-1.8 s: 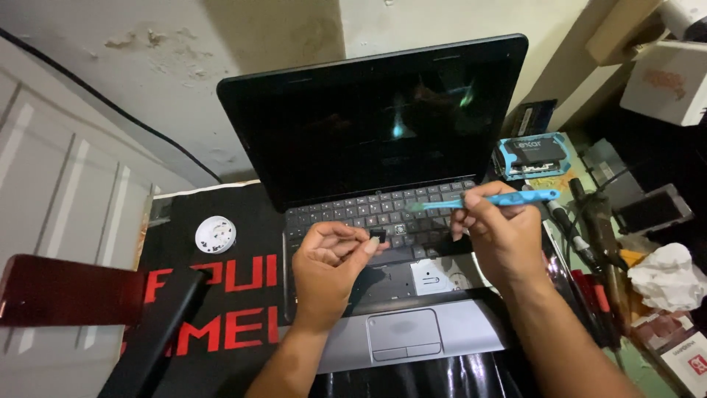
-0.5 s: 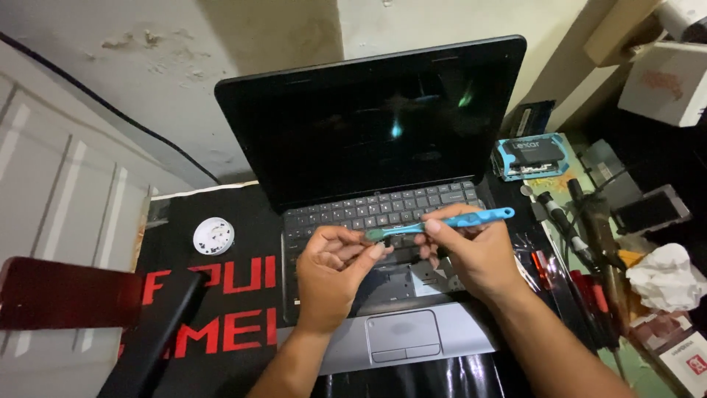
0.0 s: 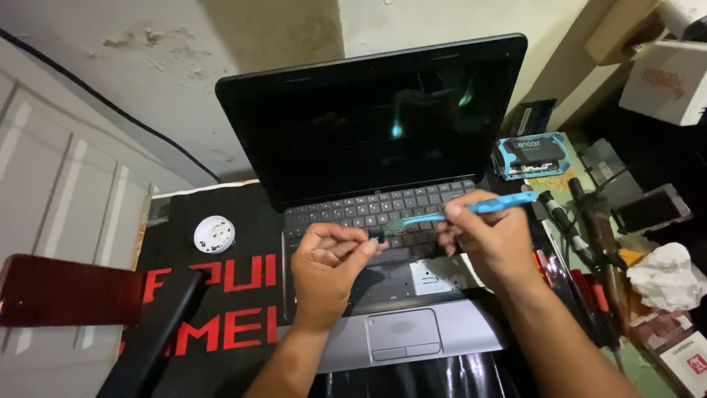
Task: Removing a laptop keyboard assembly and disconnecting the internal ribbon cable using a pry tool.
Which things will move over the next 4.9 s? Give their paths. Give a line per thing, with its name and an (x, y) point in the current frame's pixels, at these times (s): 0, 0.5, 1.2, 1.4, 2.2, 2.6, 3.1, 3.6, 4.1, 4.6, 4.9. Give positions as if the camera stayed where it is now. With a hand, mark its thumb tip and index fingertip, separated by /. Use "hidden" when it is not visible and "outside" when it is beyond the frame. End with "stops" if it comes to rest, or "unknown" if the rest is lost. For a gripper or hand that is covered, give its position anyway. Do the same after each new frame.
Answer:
blue toothbrush: (462, 211) (475, 204) (487, 191) (462, 209) (394, 277) (399, 291) (405, 286) stops
small black keycap: (377, 235) (373, 234) hidden hidden hidden hidden (391, 242) (402, 228) stops
left hand: (372, 245)/(354, 239) (367, 245)/(346, 237) (352, 226)/(334, 221) (328, 218)/(318, 200) (331, 217)/(328, 200) (359, 229)/(358, 213) (388, 249)/(374, 210) (381, 239)/(384, 229) (380, 245)/(392, 238) (376, 246)/(388, 242) (376, 250)/(391, 248)
right hand: (446, 213)/(444, 212) (458, 204)/(458, 204) (472, 194)/(462, 191) (445, 227)/(449, 168) (404, 287)/(410, 276) (400, 284)/(410, 279) (403, 255)/(388, 241) (409, 233)/(404, 222) (408, 231)/(404, 221) (429, 233)/(407, 222) (427, 237)/(403, 233)

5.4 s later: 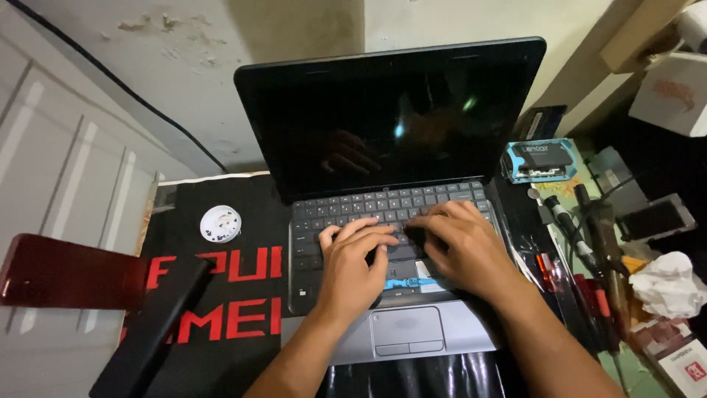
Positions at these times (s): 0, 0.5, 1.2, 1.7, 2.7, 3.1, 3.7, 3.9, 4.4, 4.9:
left hand: (382, 247)/(397, 245) (380, 246)/(396, 246) (380, 247)/(396, 246) (381, 247)/(397, 246) (380, 247)/(396, 247) (381, 246)/(398, 247) (319, 217)/(310, 202) (297, 214)/(277, 215) (299, 212)/(281, 209) (299, 209)/(280, 212)
right hand: (430, 239)/(413, 227) (418, 239)/(408, 232) (421, 241)/(411, 231) (419, 244)/(412, 237) (424, 242)/(418, 236) (433, 241)/(417, 222) (492, 200)/(487, 183) (488, 199)/(483, 183) (493, 194)/(491, 176) (490, 191)/(487, 173)

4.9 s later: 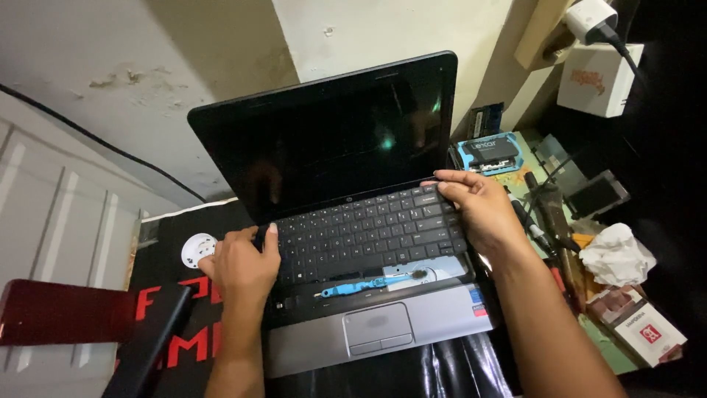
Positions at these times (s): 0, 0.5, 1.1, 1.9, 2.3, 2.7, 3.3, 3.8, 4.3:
black laptop keyboard: (361, 233) (360, 228) (332, 224) (311, 231) (315, 231) (316, 231) (314, 231) (323, 230) (323, 232)
left hand: (271, 227)/(257, 233) (215, 223)/(252, 223) (339, 274)/(362, 276) (327, 245)/(371, 260) (326, 266)/(335, 244) (325, 271)/(335, 246) (328, 253)/(344, 240) (338, 257)/(372, 263) (338, 261)/(371, 267)
right hand: (437, 189)/(435, 173) (452, 173)/(447, 162) (436, 177)/(431, 168) (384, 235)/(392, 190) (377, 257)/(348, 224) (379, 260)/(348, 224) (373, 265)/(356, 213) (453, 186)/(412, 166) (458, 183)/(411, 168)

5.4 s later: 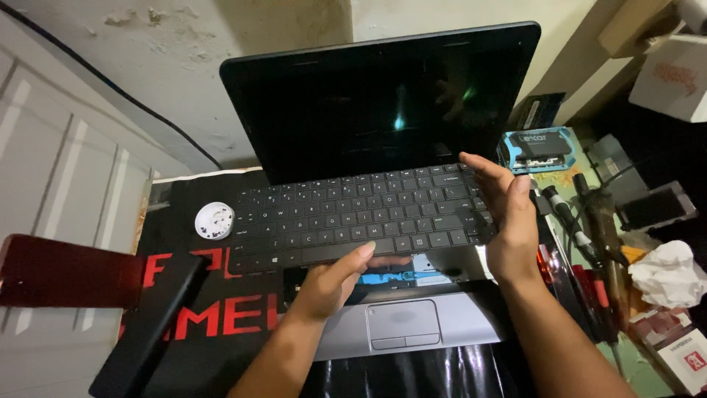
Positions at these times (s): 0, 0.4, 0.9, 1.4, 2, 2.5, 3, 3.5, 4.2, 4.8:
black laptop keyboard: (360, 217) (361, 216) (361, 215) (361, 215) (362, 216) (358, 214) (347, 215) stops
right hand: (529, 178)/(467, 157) (529, 179)/(468, 158) (527, 181)/(467, 161) (526, 182)/(465, 164) (527, 182)/(465, 165) (520, 185)/(461, 167) (447, 239)/(414, 203) (452, 233)/(408, 206) (427, 229)/(421, 202) (428, 228)/(419, 203)

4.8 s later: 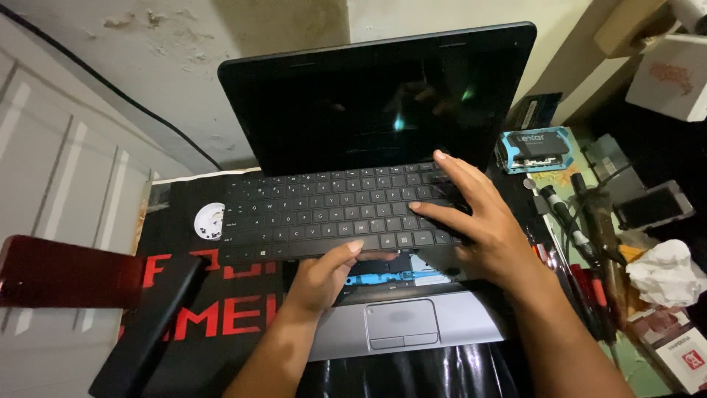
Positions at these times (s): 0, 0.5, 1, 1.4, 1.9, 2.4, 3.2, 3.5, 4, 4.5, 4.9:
black laptop keyboard: (346, 214) (345, 213) (347, 210) (349, 210) (345, 215) (349, 211) (347, 210) (343, 206) (344, 208) (330, 207) (320, 225)
left hand: (360, 243)/(389, 256) (357, 243)/(381, 263) (354, 241)/(362, 264) (354, 240)/(337, 268) (358, 242)/(391, 257) (354, 241)/(339, 266) (350, 241)/(331, 267) (343, 244)/(337, 268) (347, 239)/(363, 254) (337, 235)/(348, 206) (363, 256)/(353, 231)
right hand: (425, 229)/(416, 204) (419, 242)/(421, 197) (470, 221)/(437, 201) (459, 210)/(436, 200) (419, 236)/(418, 203) (450, 204)/(440, 196) (473, 218)/(441, 186) (470, 195)/(468, 169) (464, 191)/(459, 189) (481, 181)/(478, 163) (446, 198)/(453, 182)

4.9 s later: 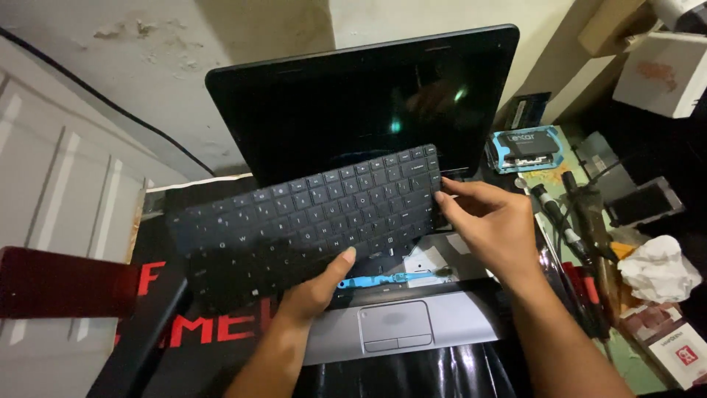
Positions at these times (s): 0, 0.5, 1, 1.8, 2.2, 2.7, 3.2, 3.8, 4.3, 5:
black laptop keyboard: (313, 229) (322, 240) (330, 249) (322, 252) (320, 253) (320, 254) (323, 255) (322, 253) (310, 239) (291, 229)
left hand: (356, 259)/(347, 234) (367, 266)/(345, 237) (375, 271)/(376, 254) (382, 262)/(370, 244) (398, 261)/(389, 237) (392, 260)/(391, 239) (393, 266)/(393, 247) (389, 263)/(393, 256) (382, 258)/(384, 256) (350, 261)/(343, 237)
right hand: (436, 199)/(442, 183) (436, 198)/(445, 182) (443, 198)/(449, 187) (436, 201)/(437, 193) (436, 200)/(433, 197) (437, 199)/(434, 197) (435, 200)/(432, 200) (437, 200)/(434, 203) (431, 201)/(432, 189) (430, 215)/(424, 210)

